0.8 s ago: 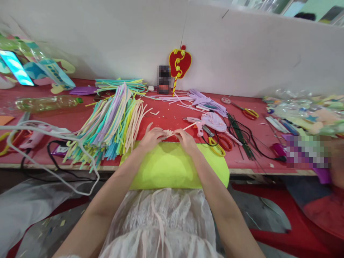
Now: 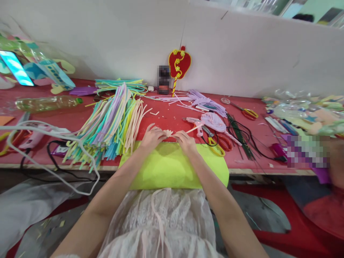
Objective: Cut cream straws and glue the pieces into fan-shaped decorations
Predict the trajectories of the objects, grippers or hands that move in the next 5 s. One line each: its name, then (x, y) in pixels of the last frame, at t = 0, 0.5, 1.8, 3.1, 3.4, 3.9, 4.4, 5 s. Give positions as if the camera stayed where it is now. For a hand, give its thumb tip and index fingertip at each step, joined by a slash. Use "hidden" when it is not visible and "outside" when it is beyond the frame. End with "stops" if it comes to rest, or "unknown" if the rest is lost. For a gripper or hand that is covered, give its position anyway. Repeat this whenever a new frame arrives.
left hand: (166, 137)/(167, 137) (169, 143)/(171, 145) (167, 141)/(169, 141) (164, 146)/(160, 134) (170, 151)/(165, 139) (171, 150)/(169, 139) (170, 148)/(168, 138) (167, 147)/(165, 136)
right hand: (176, 138)/(172, 137) (175, 138)/(173, 140) (175, 138)/(172, 138) (174, 135)/(172, 134) (173, 136)/(169, 133) (173, 136)/(168, 134) (173, 139)/(165, 135) (173, 139)/(165, 136)

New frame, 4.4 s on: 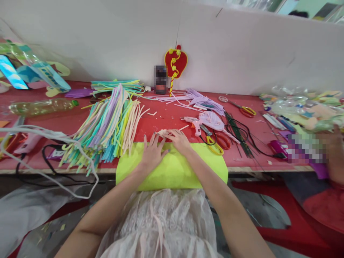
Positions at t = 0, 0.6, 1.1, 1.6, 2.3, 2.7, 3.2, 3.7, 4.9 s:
small pink glue gun: (195, 123) (195, 123) (195, 123) (195, 123) (195, 123) (195, 123) (195, 123) (195, 123) (183, 131)
right hand: (171, 139)/(163, 135) (171, 139)/(163, 136) (171, 139)/(162, 136) (171, 139)/(162, 136) (171, 137)/(165, 133) (171, 136)/(167, 136) (171, 136)/(167, 136) (177, 136)/(173, 138) (185, 140)/(189, 134)

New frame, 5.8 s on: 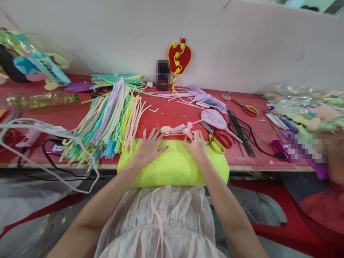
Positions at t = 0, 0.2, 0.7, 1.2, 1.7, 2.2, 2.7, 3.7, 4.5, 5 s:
small pink glue gun: (184, 129) (185, 129) (187, 129) (189, 128) (191, 129) (200, 124) (203, 121) stops
right hand: (187, 139)/(190, 134) (188, 138)/(191, 134) (190, 138)/(193, 133) (191, 138)/(195, 133) (192, 138)/(196, 133) (198, 131)/(206, 128) (197, 124)/(200, 120) (173, 132)/(169, 131) stops

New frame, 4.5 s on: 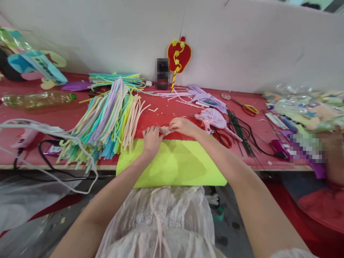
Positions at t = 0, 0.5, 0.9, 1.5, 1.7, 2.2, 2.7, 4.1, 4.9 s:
right hand: (171, 131)/(169, 131) (171, 131)/(168, 131) (175, 129)/(171, 129) (175, 127)/(174, 129) (175, 128)/(173, 128) (175, 129)/(172, 129) (178, 134)/(171, 129) (173, 139)/(169, 133) (173, 139)/(170, 130)

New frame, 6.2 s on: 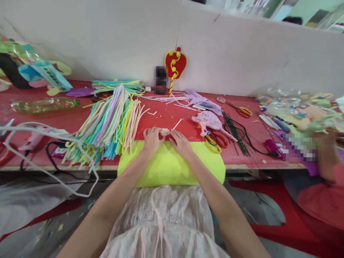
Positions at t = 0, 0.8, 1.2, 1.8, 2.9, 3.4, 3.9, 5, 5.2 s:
left hand: (163, 136)/(162, 132) (159, 129)/(158, 128) (162, 130)/(160, 130) (161, 127)/(160, 126) (164, 127)/(162, 126) (162, 126)/(160, 125) (163, 128)/(164, 128) (160, 134)/(163, 131) (160, 134)/(163, 131)
right hand: (171, 140)/(169, 132) (172, 138)/(171, 128) (178, 131)/(176, 126) (176, 126)/(173, 129) (171, 131)/(170, 129) (178, 126)/(176, 128) (174, 129)/(173, 131) (167, 136)/(166, 134) (165, 137)/(166, 134)

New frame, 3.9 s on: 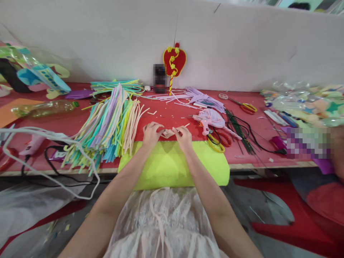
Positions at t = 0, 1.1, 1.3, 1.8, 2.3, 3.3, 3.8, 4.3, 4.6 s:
cream fan-shaped decoration with long straw: (168, 133) (166, 133) (166, 133) (166, 133) (170, 131) (169, 124) (167, 130) stops
left hand: (163, 129)/(164, 128) (160, 134)/(163, 131) (160, 134)/(163, 131) (159, 130)/(161, 129) (169, 131)/(167, 129) (168, 126)/(165, 127) (163, 141)/(163, 138) (171, 134)/(169, 124) (170, 134)/(168, 127)
right hand: (175, 129)/(173, 131) (167, 136)/(166, 134) (166, 137)/(166, 135) (169, 138)/(166, 135) (174, 136)/(171, 133) (172, 128)/(170, 130) (171, 131)/(172, 133) (171, 129)/(173, 133) (175, 127)/(175, 126)

